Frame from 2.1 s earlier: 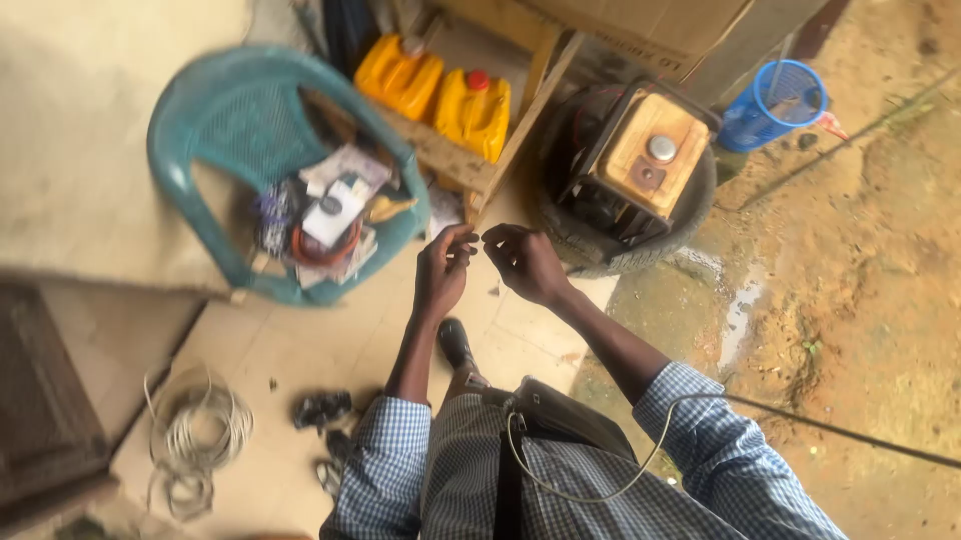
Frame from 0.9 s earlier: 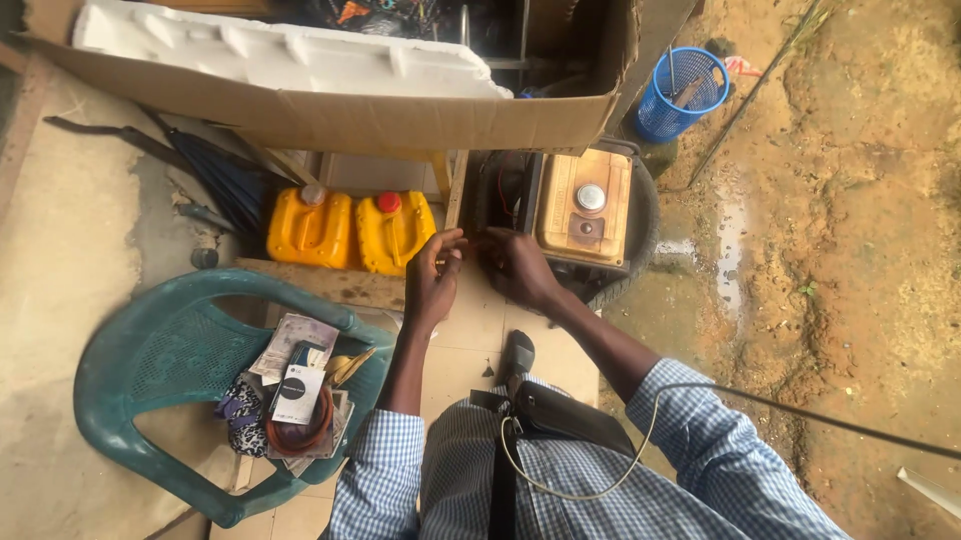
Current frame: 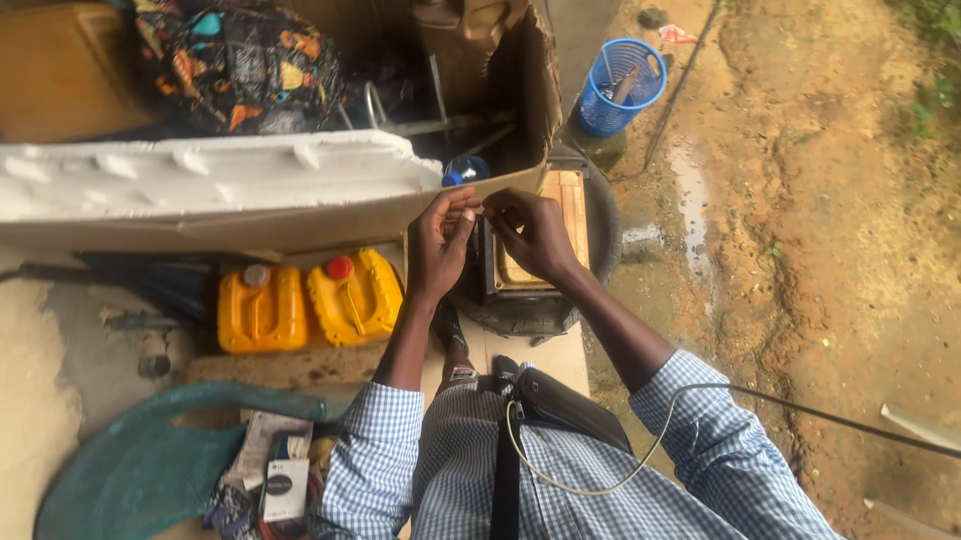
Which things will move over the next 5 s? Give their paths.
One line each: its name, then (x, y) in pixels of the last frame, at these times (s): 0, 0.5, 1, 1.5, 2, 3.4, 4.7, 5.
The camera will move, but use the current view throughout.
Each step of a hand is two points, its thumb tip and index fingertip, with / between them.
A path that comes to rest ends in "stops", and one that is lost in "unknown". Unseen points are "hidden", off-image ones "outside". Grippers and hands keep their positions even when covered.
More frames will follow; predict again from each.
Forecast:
brown plastic oil jug with red cap: (463, 27) (463, 27) (463, 27) (479, 134) (480, 142) (474, 145) (633, 461) outside
left hand: (472, 210)/(472, 188) (469, 193)/(470, 171) (487, 200)/(485, 186) (489, 208)/(487, 192) (482, 206)/(479, 193) (458, 174)/(450, 172) (490, 179)/(514, 194) (551, 226)/(574, 248)
right hand: (492, 217)/(488, 205) (489, 195)/(488, 183) (525, 164)/(544, 129) (545, 175)/(574, 108) (522, 175)/(546, 110) (550, 117)/(593, 58) (603, 205)/(698, 168) (665, 294)/(750, 281)

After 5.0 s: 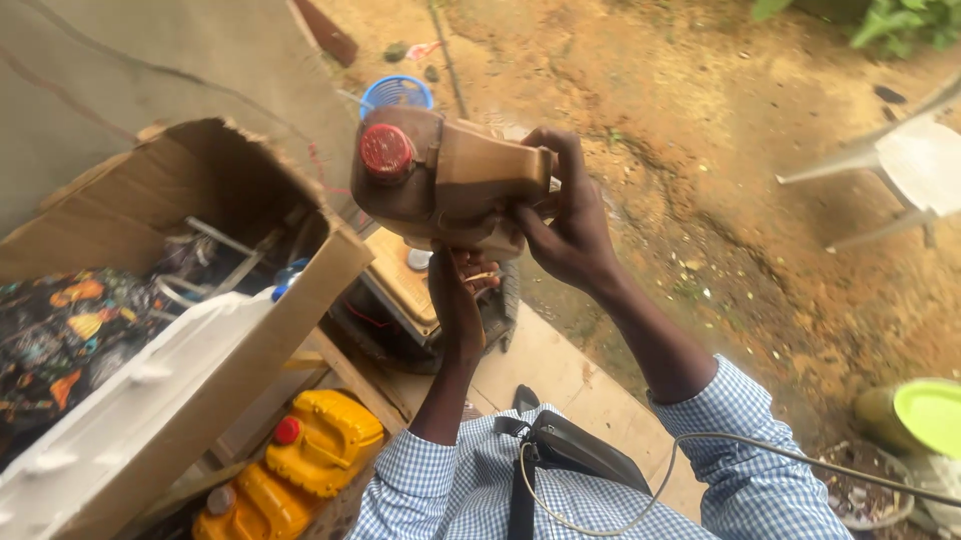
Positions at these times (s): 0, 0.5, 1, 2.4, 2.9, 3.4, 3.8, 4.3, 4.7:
brown plastic oil jug with red cap: (444, 180) (669, 255) (872, 444) outside outside outside outside outside outside
left hand: (435, 247)/(470, 248) (598, 289)/(611, 291) (777, 407)/(766, 381) outside outside outside outside outside outside
right hand: (510, 201)/(529, 143) (696, 320)/(744, 280) (857, 495)/(915, 503) outside outside outside outside outside outside

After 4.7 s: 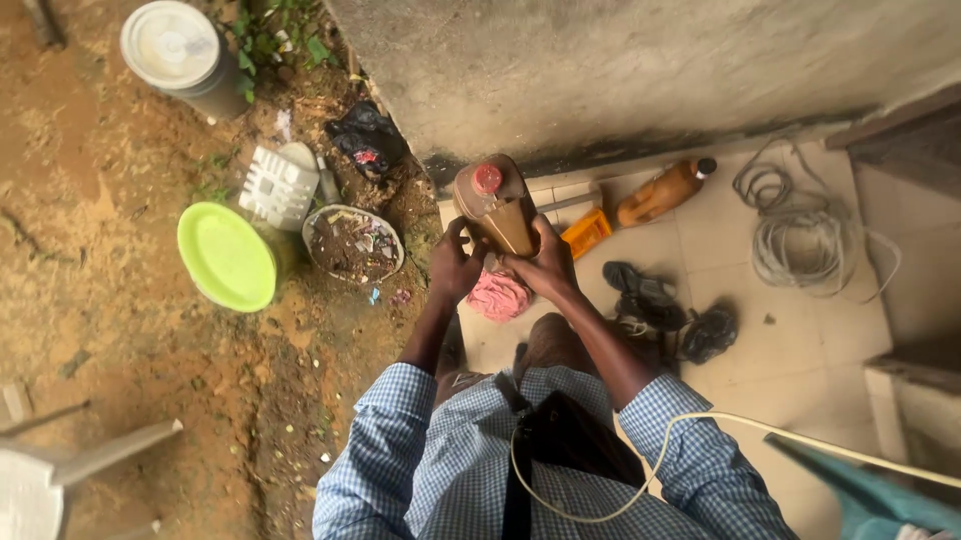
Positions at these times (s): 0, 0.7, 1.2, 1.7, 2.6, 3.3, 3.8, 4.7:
brown plastic oil jug with red cap: (497, 208) (470, 214) (474, 210) (482, 204) (482, 204) (482, 204) (482, 204) hidden
left hand: (486, 240)/(469, 216) (462, 251)/(458, 228) (469, 253)/(462, 230) (466, 249)/(458, 227) (533, 264)/(539, 246) (685, 337)/(696, 321) (803, 350)/(825, 343) outside
right hand: (506, 259)/(525, 225) (467, 247)/(487, 233) (464, 237)/(488, 231) (475, 239)/(507, 224) (541, 284)/(565, 270) (702, 356)/(720, 349) (813, 374)/(829, 373) outside

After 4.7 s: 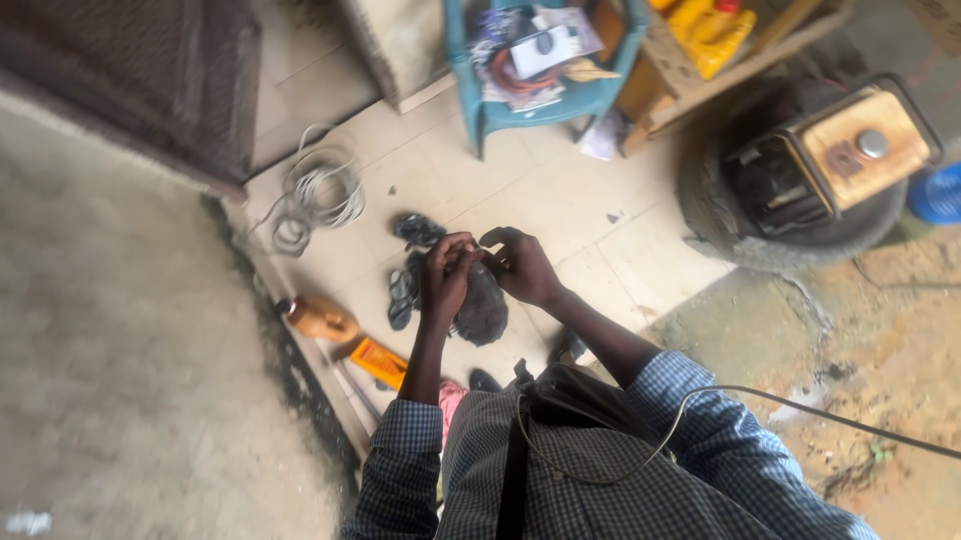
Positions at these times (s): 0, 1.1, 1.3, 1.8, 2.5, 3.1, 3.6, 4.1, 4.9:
left hand: (470, 247)/(472, 237) (766, 150)/(759, 147) (792, 122)/(784, 120) (846, 29)/(842, 30) outside outside outside outside outside
right hand: (480, 254)/(483, 245) (788, 158)/(786, 156) (809, 132)/(806, 131) (865, 39)/(863, 40) outside outside outside outside outside

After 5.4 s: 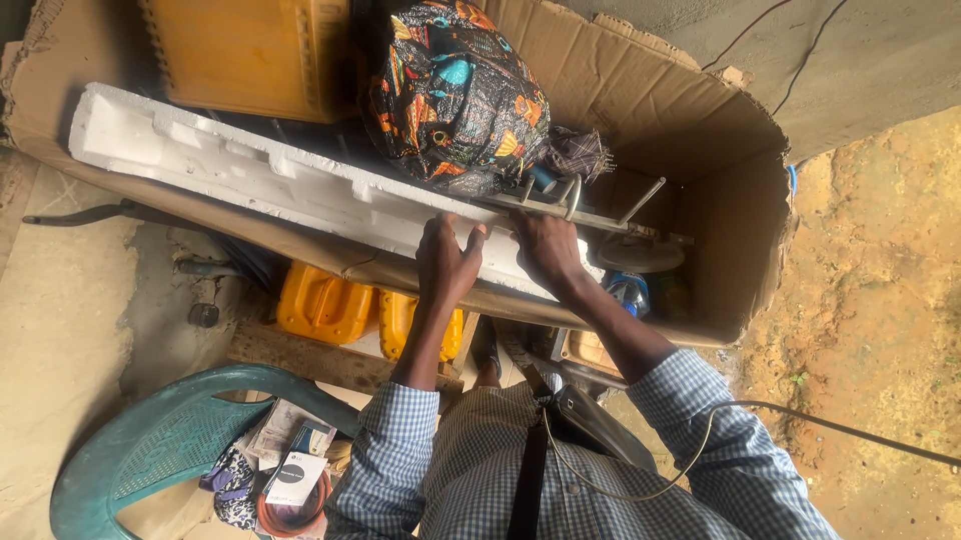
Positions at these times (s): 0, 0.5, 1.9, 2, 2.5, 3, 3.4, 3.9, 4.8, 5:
long white styrofoam packing piece: (330, 192) (342, 196) (289, 179) (295, 176) (332, 203) (285, 326) (178, 510) outside outside outside
left hand: (482, 226)/(453, 218) (471, 213)/(448, 209) (420, 243)/(410, 259) (420, 251)/(407, 276) (457, 282)/(429, 262) (437, 368)/(421, 375) (349, 526)/(341, 523) outside outside outside
right hand: (515, 233)/(516, 222) (514, 223)/(512, 211) (588, 218)/(584, 201) (602, 219)/(597, 200) (627, 241)/(623, 227) (589, 308)/(579, 285) (475, 435)/(471, 416) outside outside outside

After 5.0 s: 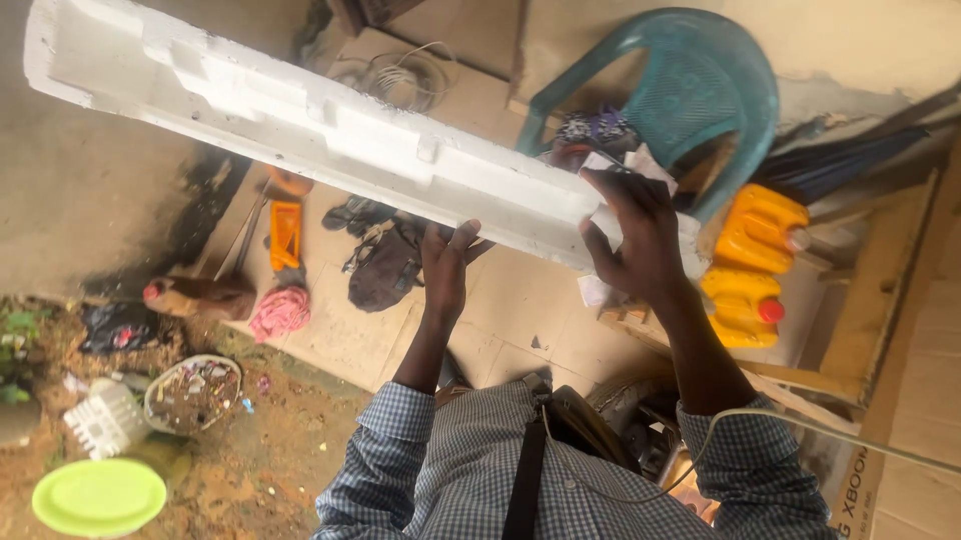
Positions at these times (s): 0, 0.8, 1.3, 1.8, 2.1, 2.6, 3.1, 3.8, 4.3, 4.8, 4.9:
long white styrofoam packing piece: (353, 147) (97, 141) (100, 184) (155, 219) (149, 230) (154, 224) (196, 239) (234, 245) (225, 245) (187, 238) (187, 238)
left hand: (472, 223)/(467, 224) (258, 186)/(266, 198) (214, 194)/(232, 196) (210, 229)/(229, 223) (200, 226)/(205, 218) (196, 243)/(208, 240) (229, 244)/(237, 251) (245, 240)/(250, 242) (246, 245)/(249, 242) (223, 244)/(227, 239) (213, 245)/(217, 239)
right hand: (587, 224)/(589, 174) (294, 129)/(275, 93) (225, 115)/(195, 93) (195, 144)/(165, 130) (188, 165)/(158, 155) (184, 178)/(161, 174) (217, 203)/(201, 201) (254, 210)/(240, 210) (250, 208)/(235, 205) (233, 208)/(219, 208) (220, 204)/(205, 203)

